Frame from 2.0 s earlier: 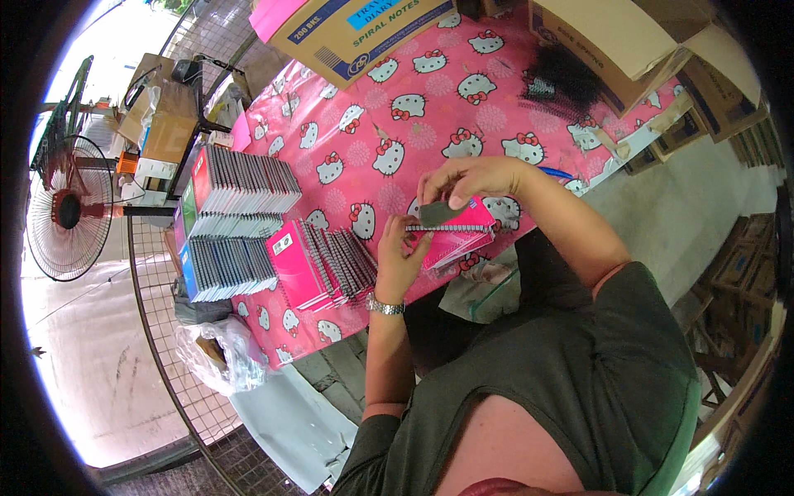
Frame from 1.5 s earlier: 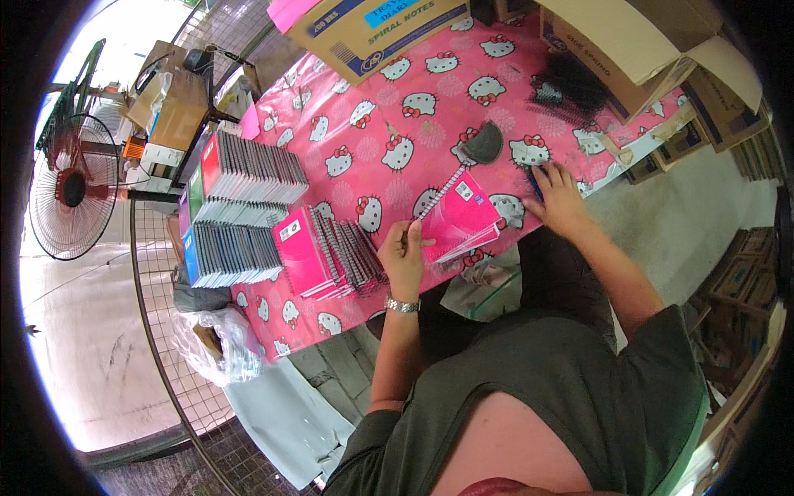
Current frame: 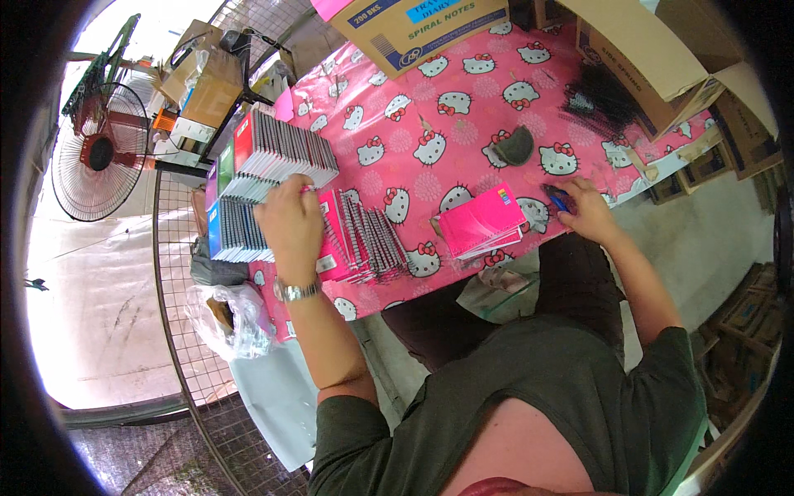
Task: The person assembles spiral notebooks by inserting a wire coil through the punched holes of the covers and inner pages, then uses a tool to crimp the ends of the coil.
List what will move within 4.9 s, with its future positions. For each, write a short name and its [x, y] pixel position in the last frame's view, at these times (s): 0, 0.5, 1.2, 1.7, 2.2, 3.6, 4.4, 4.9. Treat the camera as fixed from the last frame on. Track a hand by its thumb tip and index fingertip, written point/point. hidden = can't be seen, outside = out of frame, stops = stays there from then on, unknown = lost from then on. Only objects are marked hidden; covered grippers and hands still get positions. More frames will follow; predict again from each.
dark green rubber pad: [515, 146] [515, 146] [515, 146] [515, 146] [515, 146] [514, 211] [497, 206] [491, 198]
blue-handled pliers: [557, 198] [576, 200] stops
black wire coil: hidden hidden [581, 110] [522, 213] [520, 217] [512, 226] [491, 221] [495, 214]
left hand: [311, 197]/[306, 184] [495, 241]/[494, 222] [483, 232]/[478, 217] [481, 232]/[477, 217] [481, 229]/[477, 215] [488, 233]/[474, 215] [462, 225]/[458, 213] [474, 219]/[469, 206]
right hand: [564, 214]/[559, 186] [576, 135]/[576, 127] [578, 137]/[568, 117] [513, 218]/[501, 208] [511, 224]/[500, 214] [521, 223]/[490, 211] [507, 225]/[484, 210] [507, 214]/[484, 205]

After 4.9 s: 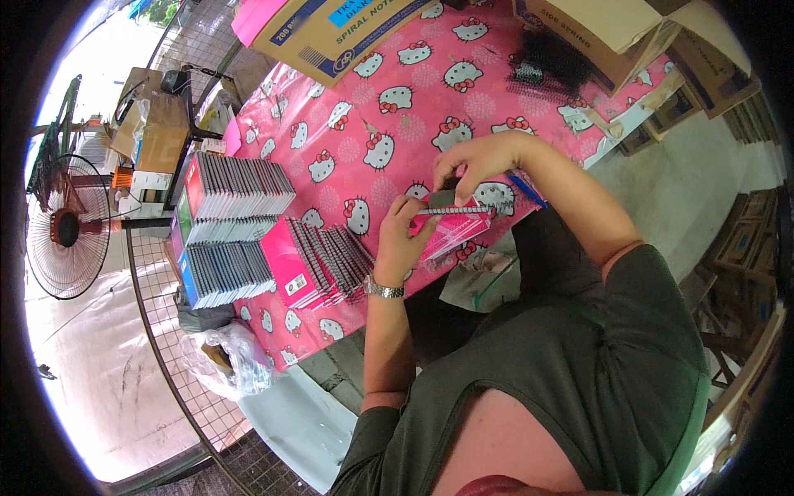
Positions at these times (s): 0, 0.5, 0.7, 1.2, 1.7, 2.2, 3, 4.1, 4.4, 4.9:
dark green rubber pad: [442, 200] [435, 208] [442, 164] [472, 130] stops
blue-handled pliers: [524, 186] [524, 186] [524, 186] [495, 214] [400, 288] [401, 280] [421, 268] [508, 199] [526, 184] [526, 184]
pink notebook: [449, 222] [448, 228] [444, 222] [435, 212] [436, 204] [426, 197] [392, 209] [282, 263] stops
black wire coil: [454, 211] [455, 217] [447, 210] [423, 193] [419, 198] [408, 189] [389, 204] hidden hidden hidden
black wire coil: hidden hidden hidden hidden hidden hidden hidden [499, 162] [480, 207] [474, 207]
left hand: [435, 219]/[427, 206] [434, 223]/[423, 210] [426, 215]/[418, 208] [406, 222]/[397, 215] [409, 228]/[400, 226] [406, 229]/[398, 223] [378, 249]/[368, 240] [454, 250]/[453, 233] [438, 247]/[437, 229] [442, 223]/[429, 214]
right hand: [466, 209]/[441, 203] [459, 219]/[428, 208] [456, 183]/[436, 160] [510, 219]/[511, 183] [445, 273]/[426, 233] [438, 269]/[421, 233] [453, 260]/[436, 234] [500, 166]/[485, 148] [481, 214]/[462, 205] [475, 208]/[460, 202]

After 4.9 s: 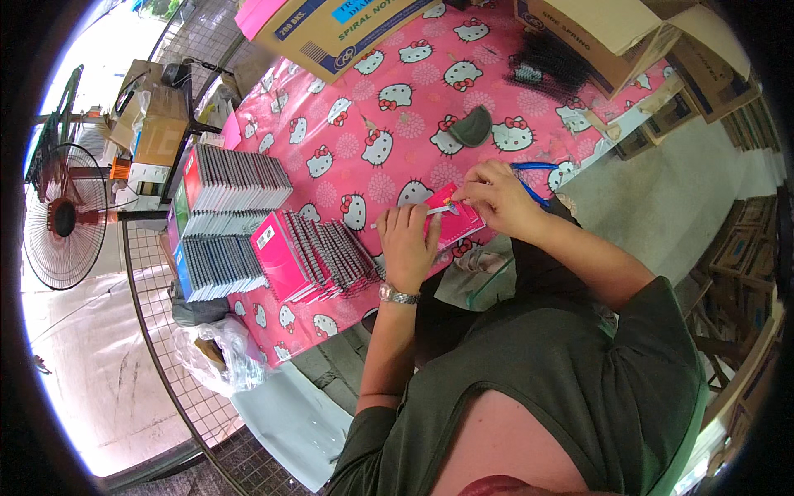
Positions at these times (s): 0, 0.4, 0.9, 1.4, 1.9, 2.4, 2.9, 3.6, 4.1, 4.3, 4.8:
dark green rubber pad: [470, 126] [470, 126] [470, 126] [470, 126] [452, 152] [458, 205] [438, 189] [441, 197] [442, 168] [479, 123] [474, 127]
blue-handled pliers: [526, 175] [526, 175] [526, 175] [526, 175] [526, 175] [526, 175] [526, 175] [526, 175] [526, 175] [526, 175] [427, 254]
pink notebook: [424, 216] [424, 214] [425, 214] [426, 215] [430, 218] [442, 228] [439, 221] [443, 226] [443, 218] [438, 207] [432, 203]
black wire coil: [470, 202] [472, 203] [472, 203] [465, 202] [450, 215] [457, 220] [442, 207] [447, 213] [445, 204] [423, 189] [424, 195]
left hand: [438, 218]/[426, 208] [438, 215]/[428, 207] [439, 215]/[428, 206] [449, 218]/[443, 199] [441, 224]/[428, 209] [438, 227]/[427, 210] [418, 222]/[410, 210] [426, 219]/[418, 206] [423, 216]/[413, 206] [407, 219]/[402, 214] [408, 228]/[401, 219]
right hand: [472, 203]/[457, 197] [470, 208]/[461, 203] [470, 206]/[458, 200] [467, 215]/[453, 186] [457, 171]/[446, 150] [467, 215]/[442, 201] [449, 205]/[425, 196] [451, 203]/[429, 197] [452, 185]/[437, 165] [484, 147]/[484, 111] [444, 256]/[431, 227]

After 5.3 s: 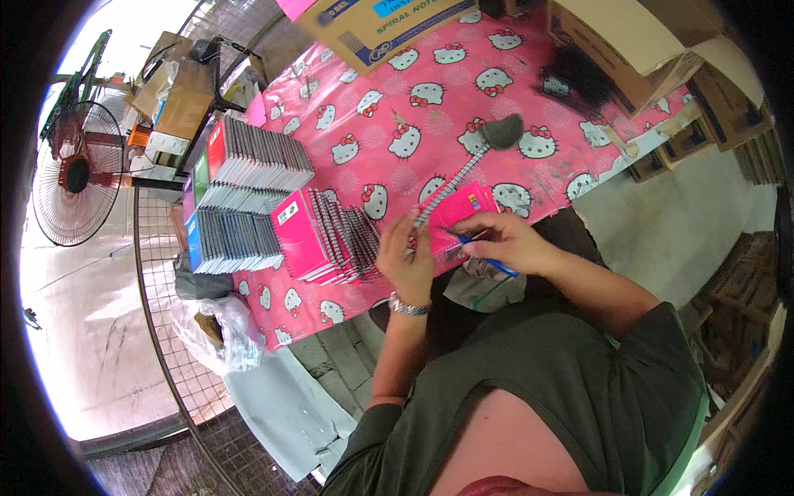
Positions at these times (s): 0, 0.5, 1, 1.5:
blue-handled pliers: [484, 253] [546, 180] stops
pink notebook: [444, 198] [297, 238] [296, 226] [296, 226]
pink notebook: [469, 207] [469, 207] [460, 208] [453, 208]
black wire coil: hidden hidden [558, 87] [495, 197]
left hand: [415, 226]/[410, 212] [282, 206]/[282, 189] [473, 241]/[474, 223] [460, 215]/[457, 204]
right hand: [471, 243]/[460, 225] [541, 152]/[540, 137] [564, 100]/[559, 87] [490, 202]/[479, 191]

